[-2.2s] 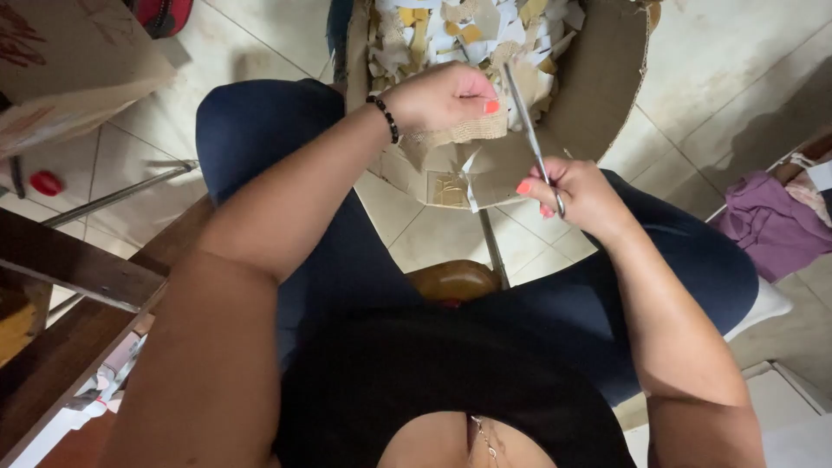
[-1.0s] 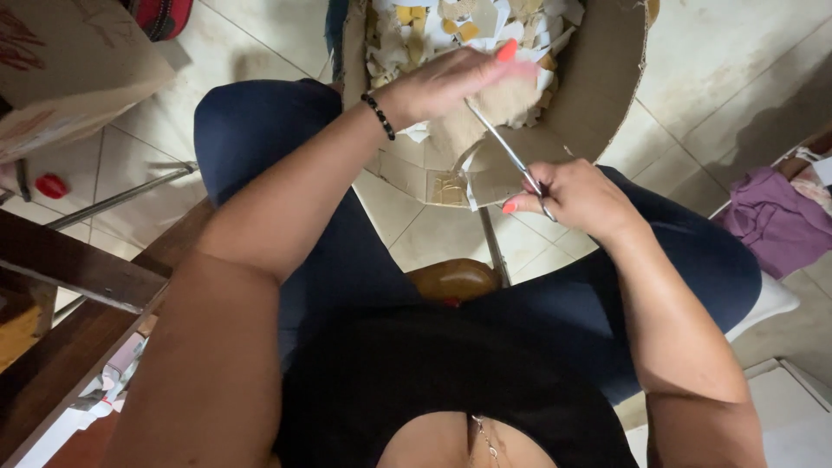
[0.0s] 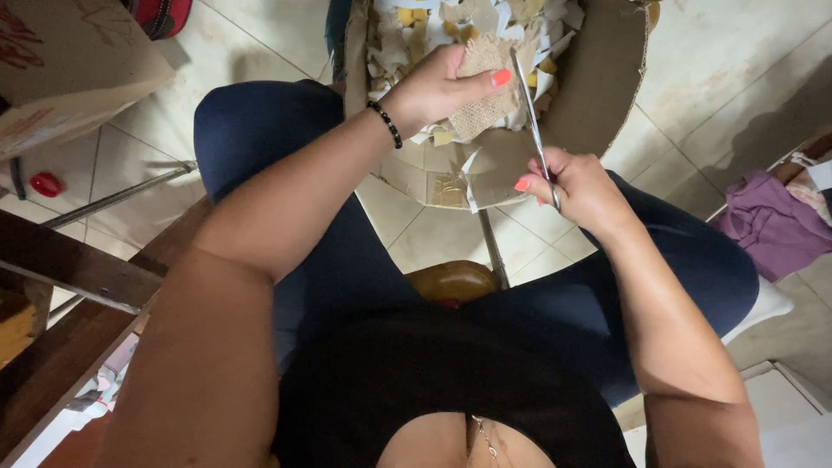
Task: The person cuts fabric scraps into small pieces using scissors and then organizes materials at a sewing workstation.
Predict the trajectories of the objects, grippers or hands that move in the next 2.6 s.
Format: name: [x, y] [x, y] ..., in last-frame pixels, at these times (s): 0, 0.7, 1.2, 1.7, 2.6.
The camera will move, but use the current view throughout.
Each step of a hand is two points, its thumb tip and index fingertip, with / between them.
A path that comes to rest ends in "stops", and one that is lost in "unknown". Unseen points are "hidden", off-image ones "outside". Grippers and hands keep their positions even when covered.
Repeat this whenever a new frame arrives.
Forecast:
tan burlap piece: [481, 88] [478, 88] [507, 89] [501, 74] [489, 98]
left hand: [506, 74]/[506, 72] [501, 76]/[451, 71] [496, 105]/[482, 105] [507, 91]/[453, 96] [499, 111]/[503, 110]
right hand: [517, 181]/[543, 185] [523, 181]/[537, 179] [517, 201]/[533, 187] [516, 195]/[534, 196] [521, 204]/[539, 203]

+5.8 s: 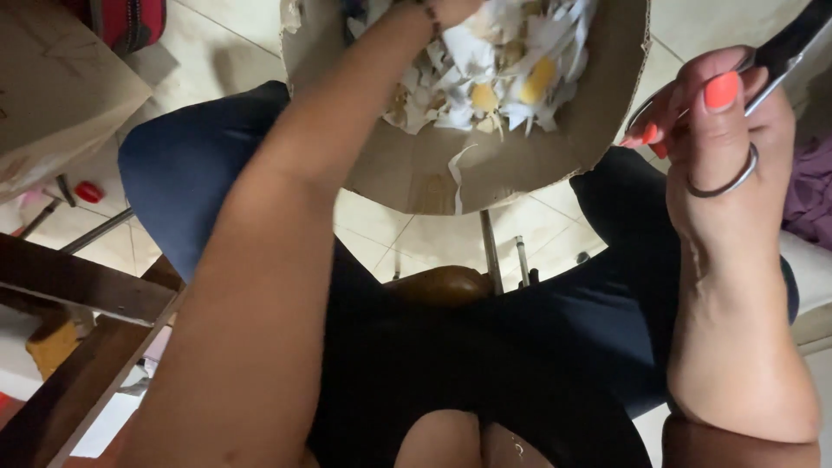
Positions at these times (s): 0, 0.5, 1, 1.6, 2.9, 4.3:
large metal scissors: [758, 94] [746, 83] [722, 66] [569, 99] [502, 154] [501, 153]
white fabric piece: hidden hidden hidden [470, 145] [439, 110] [421, 148]
right hand: [720, 80]/[678, 102] [707, 80]/[667, 113] [673, 59]/[638, 110] [502, 150]/[511, 128] [486, 205]/[505, 218] [496, 222]/[519, 220]

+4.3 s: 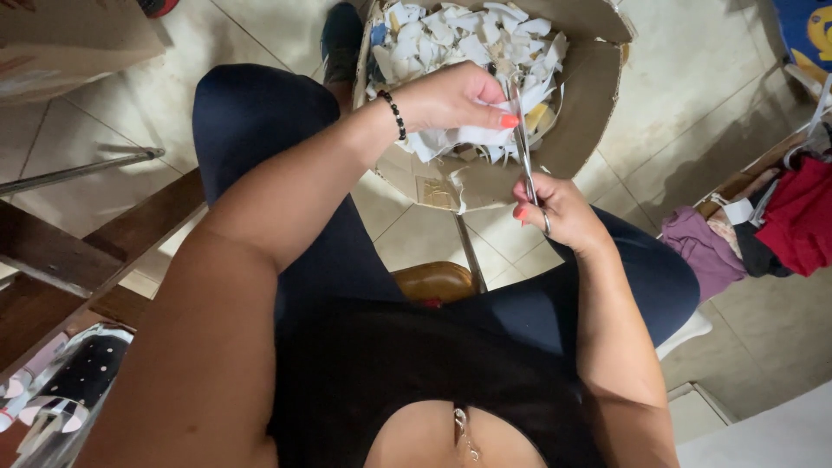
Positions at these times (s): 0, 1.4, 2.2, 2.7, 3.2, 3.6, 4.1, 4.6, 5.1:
large metal scissors: [524, 152] [525, 155] [539, 173] [506, 179] [528, 150] [544, 155] [626, 104] [697, 103] [684, 111]
white fabric piece: [481, 126] [485, 115] [477, 108] [497, 130] [502, 102] [514, 111] [482, 128] hidden hidden
left hand: [517, 122]/[494, 131] [515, 119]/[507, 122] [510, 80]/[515, 102] [520, 118]/[487, 130] [517, 126]/[533, 47] [527, 127]/[513, 131] [486, 122]/[485, 124] [422, 115]/[393, 93] [502, 49]/[481, 54]
right hand: [512, 208]/[530, 209] [513, 216]/[531, 212] [521, 213]/[541, 202] [494, 223]/[530, 211] [518, 201]/[533, 206] [571, 209]/[529, 214] [629, 174]/[566, 182] [701, 137]/[638, 160] [677, 134]/[632, 152]

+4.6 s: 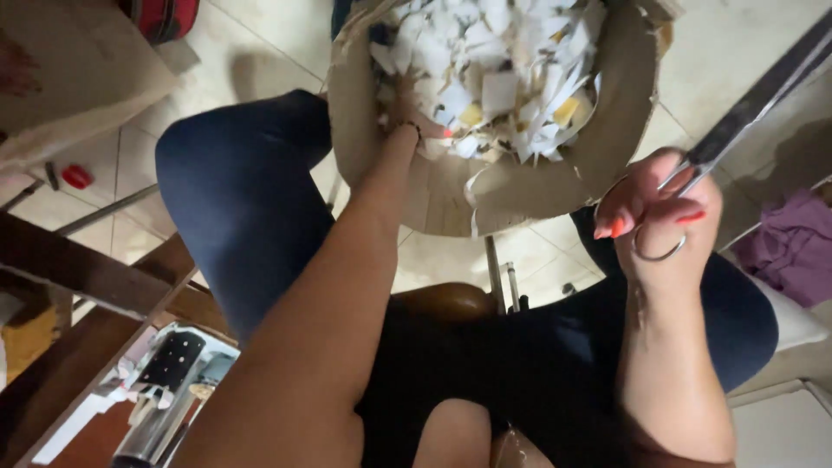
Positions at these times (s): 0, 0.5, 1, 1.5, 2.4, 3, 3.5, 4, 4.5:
large metal scissors: [709, 153] [692, 162] [704, 137] [676, 128] [539, 149] [505, 179] [553, 128] [571, 124] [499, 173]
bunch of white fabric scraps: hidden hidden hidden [468, 131] [442, 151] [437, 147] [486, 170] [462, 131] [475, 119]
left hand: [442, 112]/[412, 88] [509, 43]/[493, 44] [445, 153]/[424, 87] [457, 123]/[448, 117] [437, 110]/[424, 123] [439, 107]/[427, 117] [476, 180]/[510, 132] [448, 133]/[459, 114] [470, 123]/[464, 95]
right hand: [693, 218]/[639, 213] [667, 205]/[631, 202] [666, 174]/[643, 195] [607, 161]/[604, 168] [501, 192]/[523, 191] [488, 216]/[520, 232] [492, 173]/[503, 139] [521, 152]/[577, 122] [487, 222]/[494, 215]

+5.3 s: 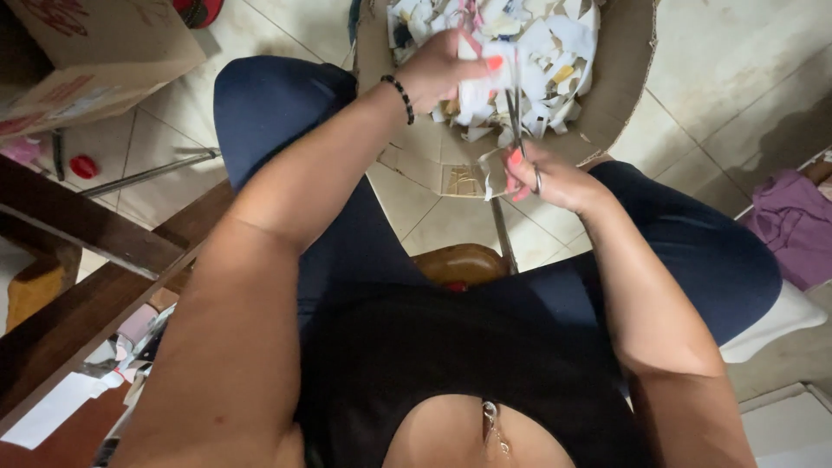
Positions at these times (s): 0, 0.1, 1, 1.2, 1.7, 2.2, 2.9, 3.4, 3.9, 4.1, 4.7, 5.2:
large metal scissors: [517, 127] [519, 120] [691, 50] [682, 78] [620, 25] [550, 56] [632, 32] [539, 58] [585, 62] [581, 59] [584, 61] [512, 117]
bunch of white and yellow fabric scraps: hidden hidden hidden hidden hidden [479, 110] [463, 76] [477, 86] [479, 82] [471, 82] [501, 99] [478, 78]
left hand: [497, 66]/[479, 59] [506, 85]/[488, 77] [418, 45]/[427, 24] [415, 36]/[427, 53] [454, 111]/[452, 111] [459, 134]/[476, 98] [448, 91]/[430, 87] [478, 125]/[490, 57] [477, 108]/[481, 66] [473, 106]/[467, 37] [516, 95]/[519, 86] [487, 75]/[496, 78]
right hand: [510, 157]/[513, 184] [509, 151]/[511, 180] [692, 91]/[626, 109] [674, 128]/[620, 134] [572, 68]/[549, 108] [506, 110]/[514, 84] [565, 70]/[574, 70] [496, 113]/[501, 93] [542, 100]/[549, 95] [525, 105]/[558, 61] [536, 81]/[537, 96] [496, 162]/[516, 173]

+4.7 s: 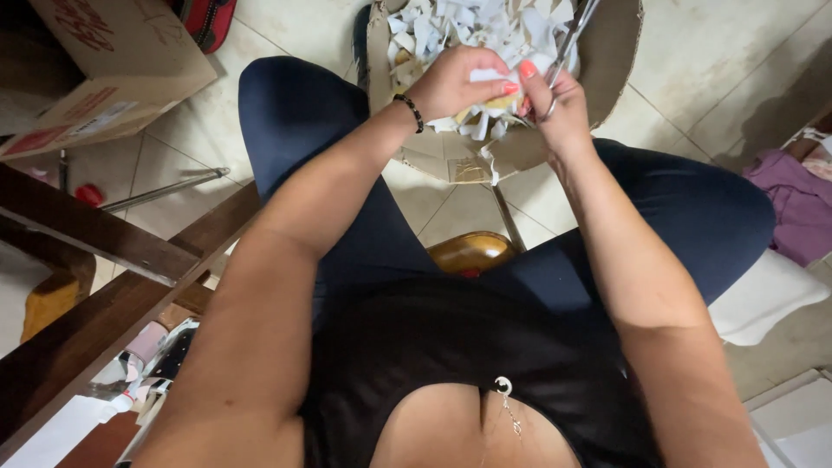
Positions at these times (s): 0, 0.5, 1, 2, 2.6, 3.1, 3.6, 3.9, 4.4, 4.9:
large metal scissors: [568, 45] [505, 105] [544, 59] [509, 100] [518, 124] [502, 120] [594, 71] [659, 29] [622, 35] [576, 22]
bunch of white and yellow fabric scraps: [494, 88] [470, 75] [505, 71] [455, 39] hidden hidden hidden hidden hidden hidden
bunch of white and blue fabric scraps: hidden hidden hidden hidden hidden hidden hidden hidden [461, 76] [502, 87]
left hand: [507, 83]/[510, 76] [478, 72]/[487, 74] [499, 88]/[516, 52] [483, 61]/[471, 31] [460, 9]/outside [483, 61]/[508, 55] [413, 67]/[417, 51] [434, 59]/[426, 45] [459, 100]/[455, 65] [495, 101]/[511, 66]
right hand: [526, 67]/[528, 83] [495, 148]/[513, 158] [507, 91]/[515, 100] [490, 140]/[501, 151] [499, 163]/[523, 158] [491, 165]/[527, 160] [570, 124]/[573, 131] [618, 82]/[608, 100] [579, 88]/[587, 90] [526, 82]/[539, 78]

